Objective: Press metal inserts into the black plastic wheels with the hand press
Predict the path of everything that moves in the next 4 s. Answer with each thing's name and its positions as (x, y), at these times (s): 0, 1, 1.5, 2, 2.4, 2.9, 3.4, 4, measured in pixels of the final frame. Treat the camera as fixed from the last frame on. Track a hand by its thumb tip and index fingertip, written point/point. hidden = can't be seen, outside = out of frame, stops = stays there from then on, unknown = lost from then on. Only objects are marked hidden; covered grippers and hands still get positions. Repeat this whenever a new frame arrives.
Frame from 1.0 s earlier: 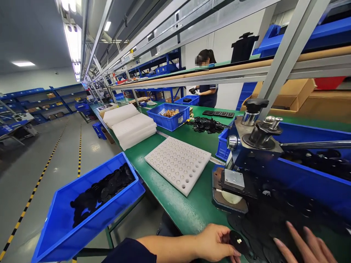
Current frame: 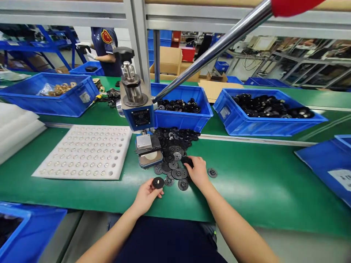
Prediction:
black plastic wheel: (187, 161) hidden hidden (173, 189) (175, 194) (174, 192) stops
left hand: (163, 188)/(161, 187) (168, 179)/(165, 179) unknown

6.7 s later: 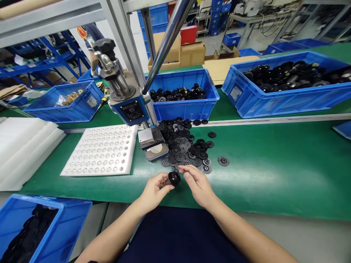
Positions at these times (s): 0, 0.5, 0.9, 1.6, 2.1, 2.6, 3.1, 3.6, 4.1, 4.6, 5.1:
metal insert shaft with black disc: (172, 179) (180, 189) (182, 191) (180, 188) (173, 185) (158, 193) (163, 186) (165, 189) (140, 142) (143, 132) (144, 133)
black plastic wheel: (174, 178) (185, 189) (187, 191) (184, 188) (178, 186) (158, 193) (166, 186) (176, 188) (146, 143) hidden hidden
steel press lever with red knob: (171, 33) (171, 33) (171, 33) (171, 33) (171, 33) (171, 33) (171, 33) (171, 33) (171, 33) (171, 33) (207, 67)
left hand: (173, 186)/(172, 180) (181, 193)/(184, 191) (182, 193)/(188, 186) (179, 190)/(184, 183) (174, 186)/(176, 182) (160, 193)/(162, 195) (161, 190)/(163, 184) (167, 194)/(166, 187) (143, 147)/(140, 142) (147, 129)/(147, 128) (148, 131)/(149, 131)
right hand: (185, 173)/(179, 169) (185, 174)/(172, 179) (185, 177)/(174, 176) (180, 177)/(170, 174) (174, 171)/(164, 169) (175, 191)/(169, 180) (178, 193)/(172, 183) (178, 194)/(173, 181) (186, 169)/(182, 159) unknown

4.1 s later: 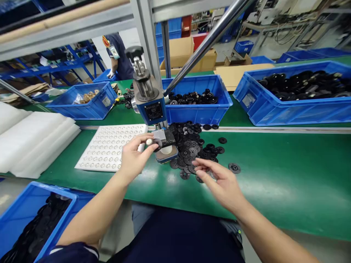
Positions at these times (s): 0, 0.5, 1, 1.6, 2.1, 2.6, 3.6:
metal insert shaft with black disc: (154, 142) (155, 133) stops
steel press lever with red knob: (211, 40) (211, 40) (234, 74) (209, 125) (203, 131) (201, 134) (193, 135)
left hand: (156, 147)/(154, 142) (160, 131)/(159, 130) (161, 132)/(161, 132) (162, 133)/(163, 132) (162, 133)/(160, 132) (162, 133)/(159, 131) (162, 131)/(157, 134)

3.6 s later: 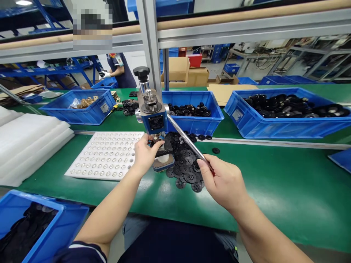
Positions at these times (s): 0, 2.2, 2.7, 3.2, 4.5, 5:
metal insert shaft with black disc: (154, 142) (153, 180) (156, 184) (160, 187) (171, 197) (153, 143)
black plastic wheel: hidden (153, 179) (156, 183) (160, 186) (174, 197) hidden
steel press lever with red knob: (190, 144) (180, 89) stops
left hand: (160, 139)/(155, 141) (153, 180)/(152, 184) (158, 180)/(157, 187) (162, 186)/(159, 196) (168, 185)/(168, 199) (157, 144)/(153, 145)

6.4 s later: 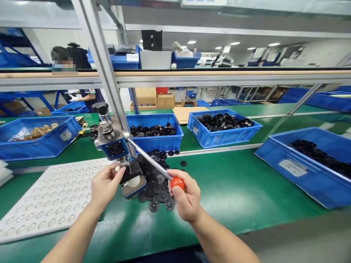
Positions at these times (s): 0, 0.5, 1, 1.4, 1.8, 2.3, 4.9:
metal insert shaft with black disc: (121, 169) (153, 209) hidden hidden hidden hidden hidden
steel press lever with red knob: (148, 146) (146, 110) stops
left hand: (125, 168)/(122, 166) (149, 213)/(150, 206) (125, 220)/(126, 216) (132, 225)/(136, 221) (132, 226)/(136, 220) (121, 176)/(118, 170) unknown

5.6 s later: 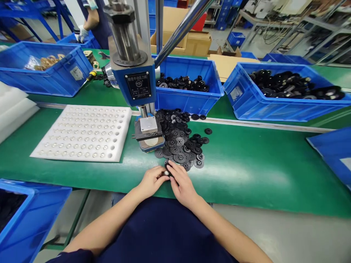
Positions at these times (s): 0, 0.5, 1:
right hand: (173, 177)/(167, 166) (170, 185)/(165, 169) (173, 181)/(170, 165)

